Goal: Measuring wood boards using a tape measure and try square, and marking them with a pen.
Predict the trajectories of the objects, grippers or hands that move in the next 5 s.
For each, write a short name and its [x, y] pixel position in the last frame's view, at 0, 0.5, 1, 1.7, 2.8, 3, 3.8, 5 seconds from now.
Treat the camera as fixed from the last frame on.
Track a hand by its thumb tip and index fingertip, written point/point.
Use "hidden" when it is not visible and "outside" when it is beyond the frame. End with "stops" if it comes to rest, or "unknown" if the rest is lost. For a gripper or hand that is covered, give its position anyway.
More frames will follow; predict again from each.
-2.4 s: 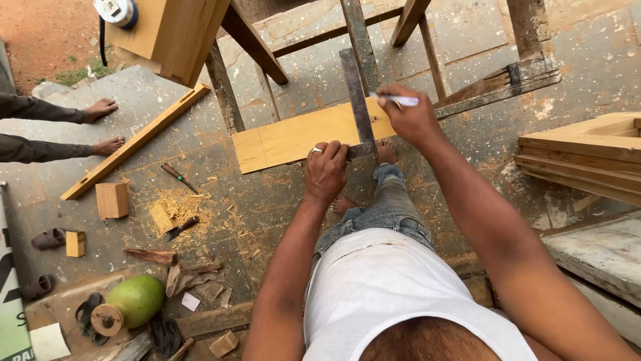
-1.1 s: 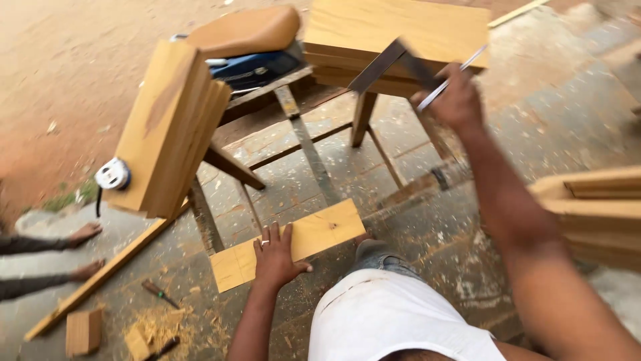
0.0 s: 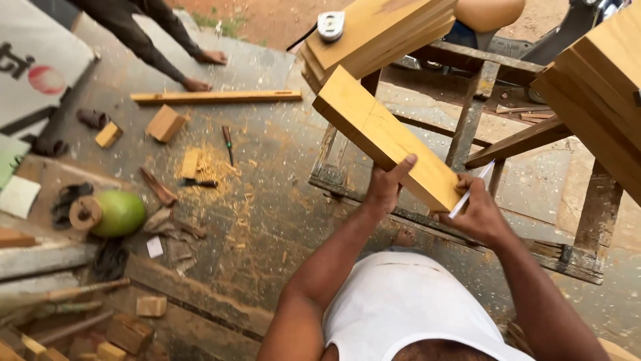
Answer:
short yellow wooden board: [386, 138] [365, 157] [387, 163] [417, 157] [408, 163] stops
white ballpoint pen: [471, 191] [439, 167] [506, 176] [472, 184] [461, 183] [463, 185] [466, 183] [473, 178]
left hand: [413, 160]/[406, 146] [357, 162]/[360, 162] [371, 187]/[367, 188] [367, 146]/[341, 115] [361, 153]/[334, 123] stops
right hand: [433, 220]/[460, 182] [422, 194]/[433, 165] [499, 163]/[485, 163] [449, 170]/[451, 167] [442, 172]/[441, 169] [443, 173]/[443, 171] [446, 172]/[445, 171] [454, 167]/[453, 164]

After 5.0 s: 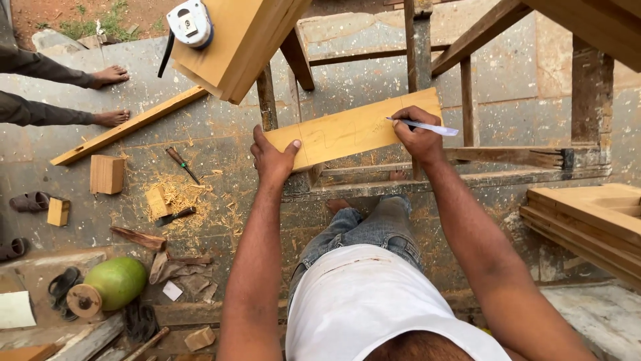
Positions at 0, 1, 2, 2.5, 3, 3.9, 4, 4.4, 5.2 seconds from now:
short yellow wooden board: [353, 129] [351, 131] [343, 117] [344, 123] [346, 130] [348, 131] [345, 133] [340, 130] [418, 138]
white ballpoint pen: [423, 125] [434, 123] [466, 126] [431, 122] [421, 118] [435, 115] [446, 119] [430, 121] [517, 195]
left hand: [297, 146]/[253, 126] [296, 145]/[253, 126] [290, 134]/[244, 115] [291, 138]/[246, 121] [292, 143]/[248, 124] [294, 144]/[250, 126] [294, 146]/[249, 127] [288, 143]/[240, 142] [322, 109]/[318, 96]
right hand: [398, 121]/[396, 118] [406, 118]/[404, 115] [461, 99]/[458, 92] [406, 110]/[401, 103] [393, 114]/[391, 109] [404, 116]/[398, 113] [412, 106]/[410, 100] [418, 110]/[430, 99] [506, 176]/[518, 167]

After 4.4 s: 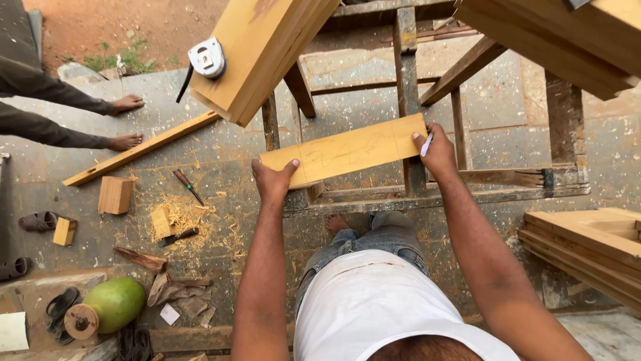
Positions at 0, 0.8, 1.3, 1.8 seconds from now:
short yellow wooden board: [344, 151] [415, 157] [453, 236] outside
white ballpoint pen: [427, 143] [512, 210] [460, 331] outside
left hand: [296, 163]/[251, 162] [327, 130]/[324, 120] [454, 156]/[445, 155] [493, 343]/[482, 336]
right hand: [415, 133]/[426, 123] [500, 191]/[510, 184] [474, 316]/[470, 319] outside

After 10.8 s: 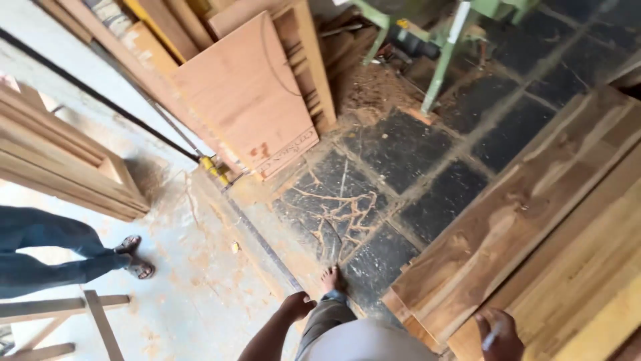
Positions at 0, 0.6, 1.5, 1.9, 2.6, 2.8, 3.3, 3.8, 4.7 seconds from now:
white ballpoint pen: [491, 338] outside [417, 296] [455, 254] [469, 218] [460, 215] [468, 216] [485, 228] [485, 226]
wooden-handled hammer: hidden [588, 226] [588, 226] [588, 226] [478, 205] [475, 196] [480, 192] [466, 185] [466, 185]
left hand: [316, 303]/[308, 301] [254, 284]/[242, 276] [329, 206]/[327, 196] [409, 181]/[410, 165] [422, 165]/[427, 151] [425, 158]/[429, 144] [426, 152]/[431, 138] [380, 140]/[378, 129] [344, 128]/[337, 118]
right hand: [481, 309]/[496, 304] outside [419, 287]/[424, 279] [457, 242]/[464, 244] [459, 212]/[470, 209] [451, 208]/[464, 207] [464, 208]/[476, 208] [492, 217]/[491, 210] [488, 212]/[489, 210]

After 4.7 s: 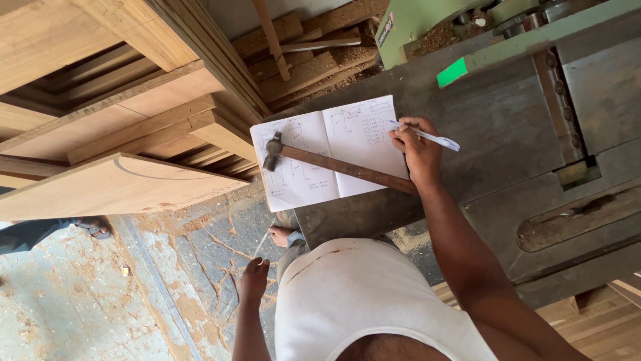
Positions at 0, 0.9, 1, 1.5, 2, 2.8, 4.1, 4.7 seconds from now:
white ballpoint pen: [426, 135] [424, 138] [423, 139] [420, 142] [437, 186] [388, 245] [344, 258] [341, 267]
left hand: [266, 263]/[259, 260] [257, 260]/[251, 259] [256, 259]/[250, 258] [258, 260]/[253, 259] [276, 228]/[274, 226] [343, 226]/[343, 222] [315, 240]/[318, 235] [297, 264]/[300, 259]
right hand: [402, 129]/[402, 123] [401, 131]/[400, 125] [400, 130]/[399, 124] [402, 135]/[400, 129] [411, 172]/[405, 160] [365, 241]/[361, 219] [325, 279]/[311, 237] [318, 281]/[302, 269]

